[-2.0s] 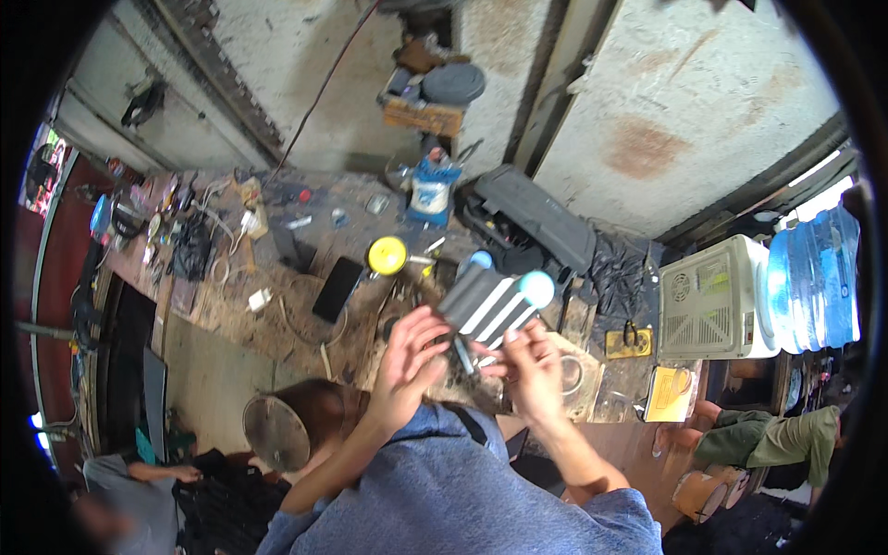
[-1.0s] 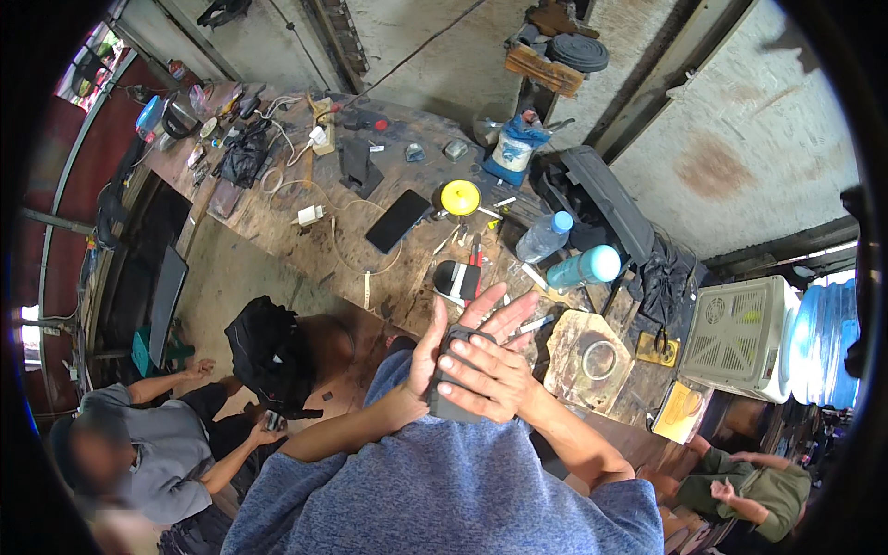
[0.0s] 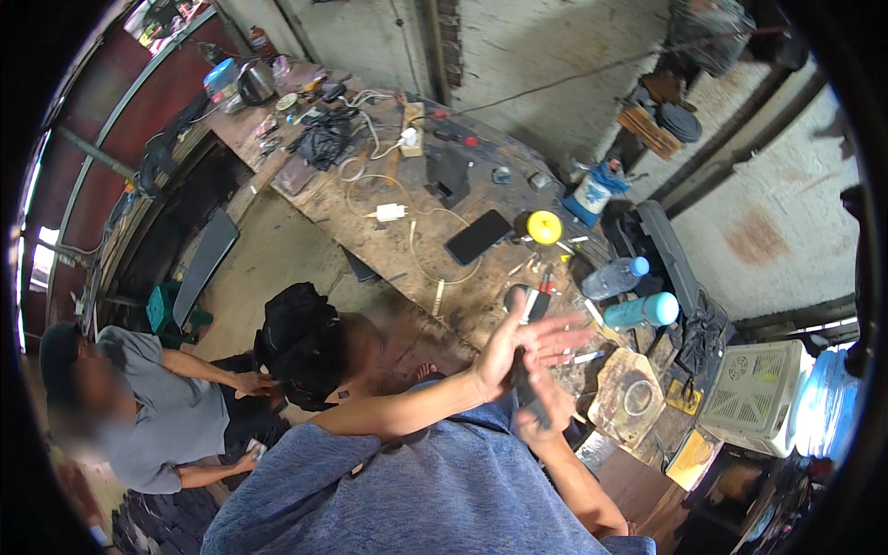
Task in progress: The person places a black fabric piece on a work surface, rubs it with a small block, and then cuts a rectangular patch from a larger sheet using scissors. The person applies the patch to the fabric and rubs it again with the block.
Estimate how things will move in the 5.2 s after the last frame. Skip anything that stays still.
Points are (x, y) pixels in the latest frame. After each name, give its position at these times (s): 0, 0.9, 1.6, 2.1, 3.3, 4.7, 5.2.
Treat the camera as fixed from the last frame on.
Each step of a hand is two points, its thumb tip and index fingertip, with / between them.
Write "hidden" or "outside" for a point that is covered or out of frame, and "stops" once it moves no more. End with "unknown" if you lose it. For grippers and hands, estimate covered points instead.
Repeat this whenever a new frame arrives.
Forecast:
dark rectangular sanding block: (529, 387) (410, 362) (396, 370) (401, 377) (360, 356) (361, 346) (365, 356)
left hand: (512, 296)/(574, 316) (391, 322)/(437, 327) (389, 334)/(426, 335) (401, 348)/(431, 350) (343, 322)/(386, 319) (339, 308)/(383, 314) (353, 322)/(387, 330)
right hand: (514, 417)/(533, 370) (450, 392)/(450, 388) (413, 359)/(414, 350) (417, 370)/(418, 361) (366, 353)/(365, 344) (371, 364)/(374, 358) (370, 374)/(368, 362)

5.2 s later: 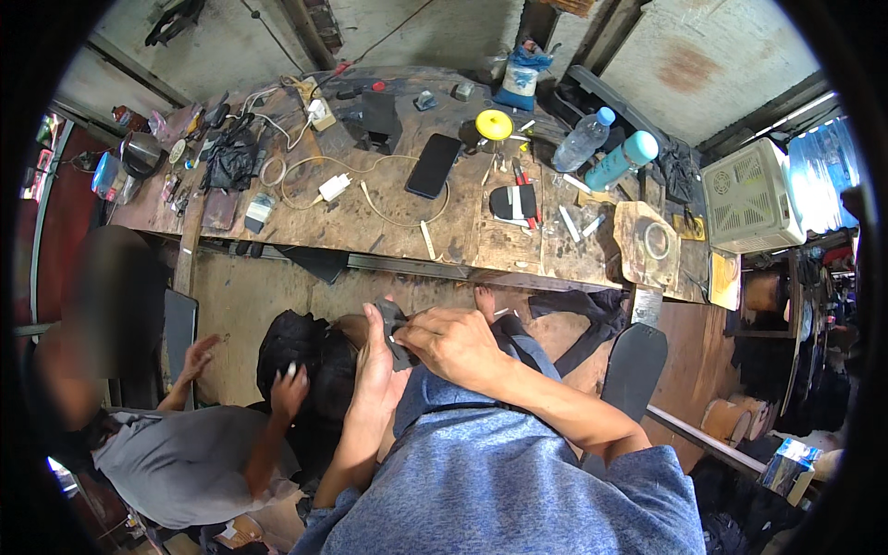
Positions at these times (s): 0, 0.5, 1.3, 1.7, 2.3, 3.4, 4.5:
dark rectangular sanding block: (395, 333) (418, 342) (378, 325) (475, 335) (632, 399) (629, 478) (696, 545)
left hand: (364, 306)/(399, 296) (386, 305)/(415, 307) (336, 314)/(371, 278) (448, 318)/(477, 292) (636, 375)/(642, 351) unknown
right hand: (413, 347)/(404, 336) (424, 340)/(419, 333) (462, 306)/(475, 288) (505, 332)/(475, 328) (650, 405)/(625, 394) (636, 478)/(635, 462) (690, 541)/(705, 539)

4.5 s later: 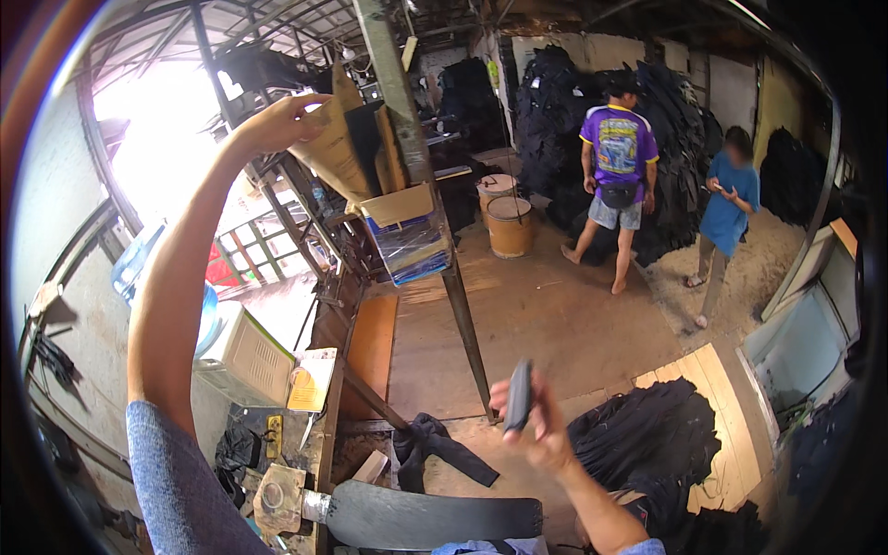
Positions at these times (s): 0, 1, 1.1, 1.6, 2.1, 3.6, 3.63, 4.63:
dark rectangular sanding block: (519, 397) (308, 66) (308, 67) (313, 73) (319, 94) (306, 116) (305, 115) (295, 44)
tan-backed sandpaper sheet: (333, 150) (323, 153) (307, 154) (187, 239) (189, 333) (374, 306) (374, 305) (283, 349)
left hand: (317, 130)/(330, 96) (290, 131)/(293, 116) (268, 131)/(269, 114) (126, 273)/(125, 260) (138, 372)/(136, 363) (389, 189)/(371, 188) (385, 188)/(363, 187) (192, 320)/(201, 304)
right hand: (495, 441)/(516, 371) (299, 88)/(336, 60) (296, 77)/(337, 59) (315, 97)/(347, 60) (320, 118)/(350, 73) (304, 141)/(331, 100) (304, 140)/(332, 99) (284, 82)/(327, 37)

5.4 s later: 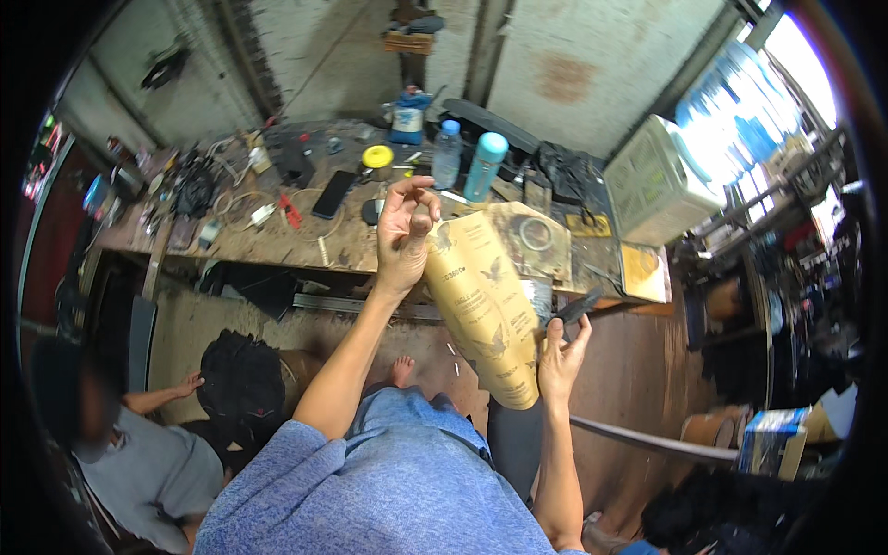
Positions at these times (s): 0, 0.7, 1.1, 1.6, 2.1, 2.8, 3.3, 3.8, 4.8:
dark rectangular sanding block: (576, 309) (402, 378) (508, 320) (479, 239) (310, 297) (302, 299) (278, 312) (280, 312) (272, 314)
tan-backed sandpaper sheet: (483, 305) (427, 287) (413, 385) (401, 342) (271, 312) (248, 316) (241, 295) (237, 297) (221, 293)
left hand: (426, 225)/(431, 184) (408, 336)/(412, 320) (402, 372)/(391, 327) (371, 376)/(367, 370) (293, 362)/(298, 347) (275, 341)/(268, 323) (280, 336)/(271, 308) (283, 338)/(271, 308) (254, 342)/(260, 303)
right hand: (556, 319)/(576, 312) (405, 370)/(423, 338) (478, 334)/(517, 282) (449, 277)/(500, 206) (320, 295)/(308, 310) (322, 278)/(297, 316) (289, 345)/(284, 299) (287, 344)/(281, 303) (291, 348)/(278, 306)

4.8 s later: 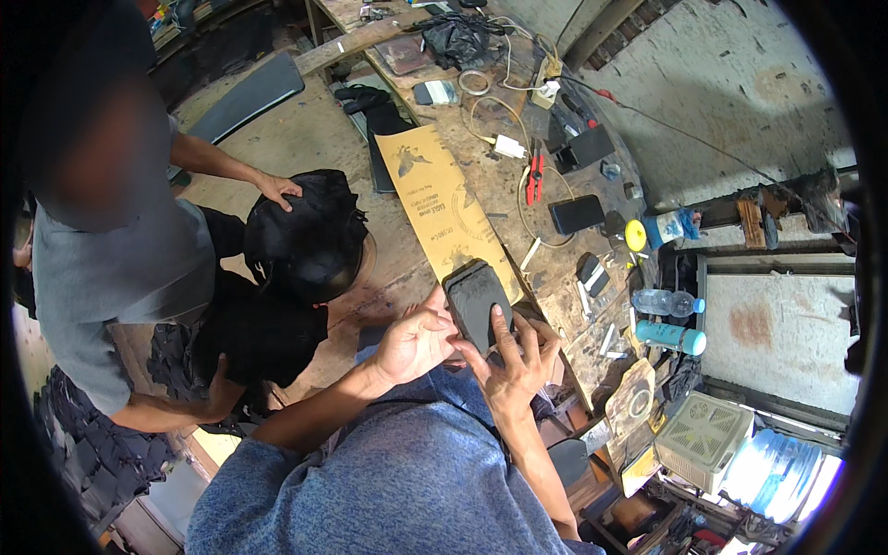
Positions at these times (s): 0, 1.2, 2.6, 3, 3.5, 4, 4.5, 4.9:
dark rectangular sanding block: (479, 305) (379, 312) (415, 289) (443, 328) (460, 355) (455, 351) (457, 315) (478, 272)
tan-backed sandpaper sheet: (441, 215) (378, 249) (430, 254) (443, 284) (452, 304) (433, 277) (463, 266) (499, 231)
black-handled scissors: hidden hidden (622, 457) (612, 455) (642, 459) (586, 327) (571, 351) (584, 340)
left hand: (443, 322)/(470, 272) (382, 301)/(388, 291) (423, 264)/(428, 268) (446, 302)/(451, 302) (464, 335)/(461, 328) (454, 322)/(454, 318) (456, 294)/(466, 293) (493, 249)/(495, 258)
right hand: (458, 345)/(495, 309) (481, 229)/(494, 216) (621, 456)/(630, 456) (615, 460)/(620, 454) (663, 455)/(665, 452) (587, 333)/(594, 330) (572, 362)/(579, 356) (576, 359)/(576, 359)

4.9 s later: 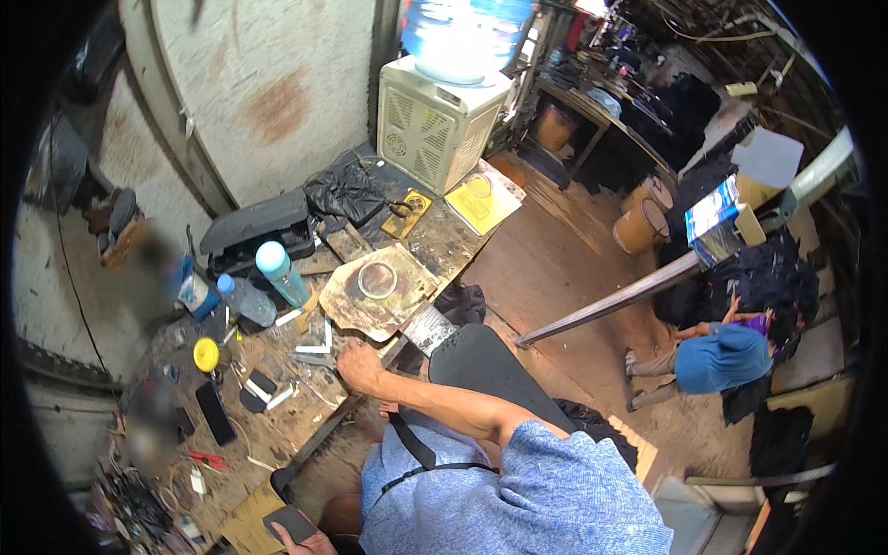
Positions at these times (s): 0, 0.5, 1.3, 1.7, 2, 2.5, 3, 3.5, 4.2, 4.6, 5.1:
dark rectangular sanding block: (290, 524) (273, 500) (292, 508) (296, 506) (304, 507) (307, 510) (309, 509) (316, 507) (327, 510) (335, 507) (299, 512)
tan-backed sandpaper sheet: (254, 519) (208, 487) (223, 491) (224, 490) (238, 483) (233, 487) (229, 489) (232, 484) (239, 491) (247, 487) (227, 468)
black-handled scissors: (327, 364) (379, 434) (352, 477) (358, 470) (364, 469) (363, 469) (363, 467) (364, 462) (363, 460) (368, 454) (322, 484)
left hand: (267, 521)/(275, 510) (266, 502)/(250, 490) (286, 508)/(271, 498) (292, 505)/(275, 494) (301, 504)/(282, 491) (305, 506)/(284, 494) (308, 505)/(289, 493) (308, 504)/(293, 491) (324, 503)/(306, 490) (330, 502)/(313, 488) (301, 505)/(283, 492)
right hand: (348, 367)/(351, 362) (370, 456)/(369, 430) (361, 499)/(370, 472) (366, 494)/(372, 459) (372, 498)/(373, 461) (372, 497)/(371, 460) (368, 497)/(368, 458) (375, 495)/(369, 461) (380, 491)/(377, 463) (375, 482)/(354, 460) (319, 489)/(358, 503)

